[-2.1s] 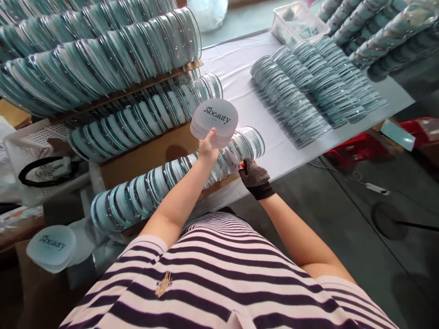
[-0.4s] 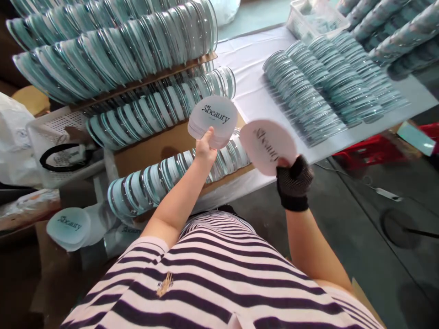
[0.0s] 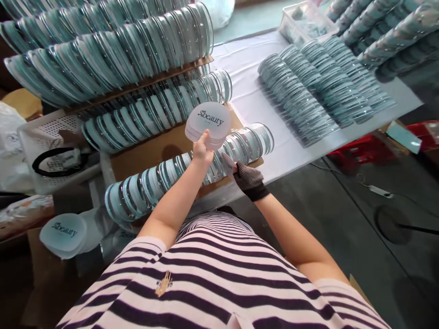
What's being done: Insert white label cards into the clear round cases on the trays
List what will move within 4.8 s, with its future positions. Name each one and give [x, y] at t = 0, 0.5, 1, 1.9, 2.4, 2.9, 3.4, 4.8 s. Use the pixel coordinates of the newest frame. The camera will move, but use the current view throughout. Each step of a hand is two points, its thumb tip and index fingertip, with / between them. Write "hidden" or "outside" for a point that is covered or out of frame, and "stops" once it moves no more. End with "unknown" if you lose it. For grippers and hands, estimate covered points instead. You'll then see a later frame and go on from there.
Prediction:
stack of white label cards: [209, 124] [209, 125] [211, 124] [209, 132] [215, 138] [197, 130] [192, 130] [196, 131]
white label card: hidden hidden hidden [221, 132] [226, 138] [238, 180] [214, 164] hidden
left hand: [208, 130]/[202, 123] [209, 129]/[202, 122] [215, 130]/[208, 124] [213, 142]/[208, 135] [220, 149]/[216, 142] [197, 135]/[190, 127] [191, 137]/[190, 130] [195, 138]/[190, 130]
right hand: [235, 169]/[235, 165] [230, 168]/[231, 168] [227, 163]/[221, 168] [243, 152]/[239, 144] [234, 156]/[248, 136] [248, 190]/[253, 184] [218, 175]/[222, 169] [216, 165]/[219, 169]

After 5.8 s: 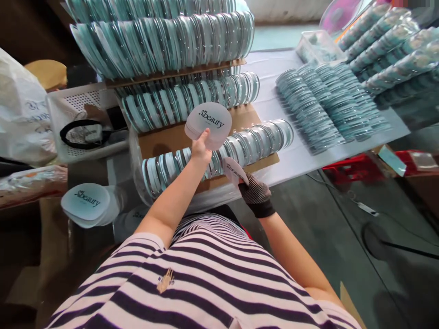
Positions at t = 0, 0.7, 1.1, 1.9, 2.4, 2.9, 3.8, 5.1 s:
stack of white label cards: [209, 124] [205, 126] [208, 125] [205, 130] [189, 126] [188, 127] [191, 130] [172, 131]
white label card: [235, 172] [224, 156] hidden hidden hidden hidden hidden hidden
white label card: hidden hidden hidden [218, 132] [220, 176] [212, 160] hidden hidden
white label card: hidden hidden hidden hidden hidden hidden [196, 129] [199, 164]
left hand: [208, 129]/[199, 121] [204, 129]/[199, 123] [205, 130]/[200, 122] [213, 140]/[209, 137] [188, 130]/[183, 123] [187, 129]/[182, 124] [193, 134]/[189, 133] [171, 132]/[166, 128]
right hand: [241, 181]/[241, 178] [229, 164]/[229, 164] [223, 167]/[221, 166] [221, 145]/[227, 132] [227, 185]/[229, 179] [215, 168]/[217, 168] [216, 135]/[220, 126] [204, 172]/[207, 172]

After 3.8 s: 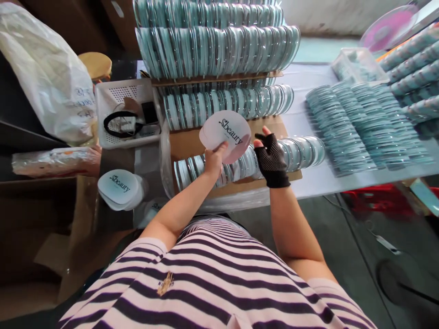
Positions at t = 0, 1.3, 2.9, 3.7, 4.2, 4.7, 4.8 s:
stack of white label cards: [224, 135] [205, 135] [186, 138] [184, 138] [187, 138] [186, 140] [168, 140]
white label card: [230, 135] [224, 169] hidden hidden hidden hidden hidden
white label card: hidden hidden [229, 195] [211, 179] hidden hidden hidden
white label card: hidden hidden hidden hidden [193, 136] [206, 139] [218, 159]
left hand: [227, 140]/[222, 138] [206, 135]/[200, 130] [184, 135]/[178, 130] [185, 136]/[180, 132] [189, 138]/[184, 135] [190, 145]/[186, 142] [175, 140]/[172, 138]
right hand: [250, 144]/[253, 135] [228, 177]/[230, 178] [237, 201]/[239, 197] [212, 181]/[213, 179] [208, 170]/[208, 171] [210, 159]/[212, 153] [220, 178]/[224, 172]

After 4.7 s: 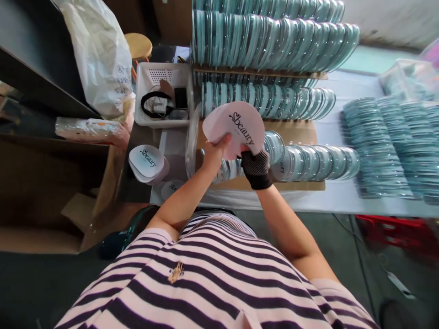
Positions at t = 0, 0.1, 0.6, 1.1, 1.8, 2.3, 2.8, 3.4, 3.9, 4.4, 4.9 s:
stack of white label cards: [225, 126] [209, 123] [207, 126] [201, 125] [196, 126] [174, 191] [178, 191] [190, 196] hidden hidden hidden
white label card: [243, 130] [249, 152] [219, 172] hidden hidden hidden hidden hidden hidden hidden hidden
row of clear round cases: [279, 157] [279, 157] [279, 157] [279, 157] [279, 157] [279, 157] [281, 158] [283, 157] [277, 158] [276, 138] [287, 133]
left hand: [226, 133]/[220, 129] [213, 125]/[208, 123] [208, 126]/[204, 124] [199, 123]/[197, 120] [194, 126]/[190, 121] [176, 188]/[172, 188] [181, 182]/[170, 174] [199, 151]/[198, 146] [193, 151]/[194, 145] [210, 130]/[201, 125] [229, 136]/[219, 122]
right hand: [245, 149]/[244, 146] [249, 170]/[251, 166] [217, 181]/[223, 177] [220, 176]/[220, 174] [214, 177]/[215, 182] [215, 178]/[217, 179] [250, 161]/[248, 159] [298, 149]/[303, 138] [352, 162]/[353, 162] [345, 132]/[342, 128] [285, 151]/[291, 138]

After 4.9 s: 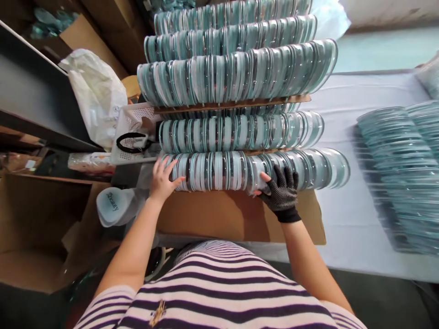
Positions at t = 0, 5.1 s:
row of clear round cases: [248, 172] [243, 197]
left hand: [185, 177]/[177, 161] [146, 200]/[152, 185]
right hand: [256, 189]/[261, 173] [264, 178]/[265, 176]

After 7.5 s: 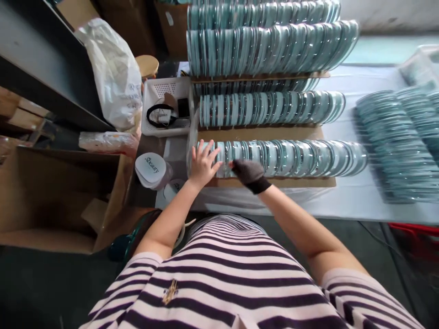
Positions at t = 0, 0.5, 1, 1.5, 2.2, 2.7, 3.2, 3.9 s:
left hand: [222, 161]/[221, 148] [230, 163]/[232, 151] [228, 164]/[232, 151] [246, 167]/[249, 152] [246, 167]/[248, 152] [246, 166]/[249, 152] [259, 169]/[264, 153] [260, 169]/[263, 153]
right hand: [231, 163]/[232, 163] [234, 148]/[234, 147] [233, 184]/[234, 183] [253, 143]/[255, 139] [253, 144]/[252, 139] [251, 182]/[248, 179] [267, 143]/[267, 141] [260, 183]/[259, 182]

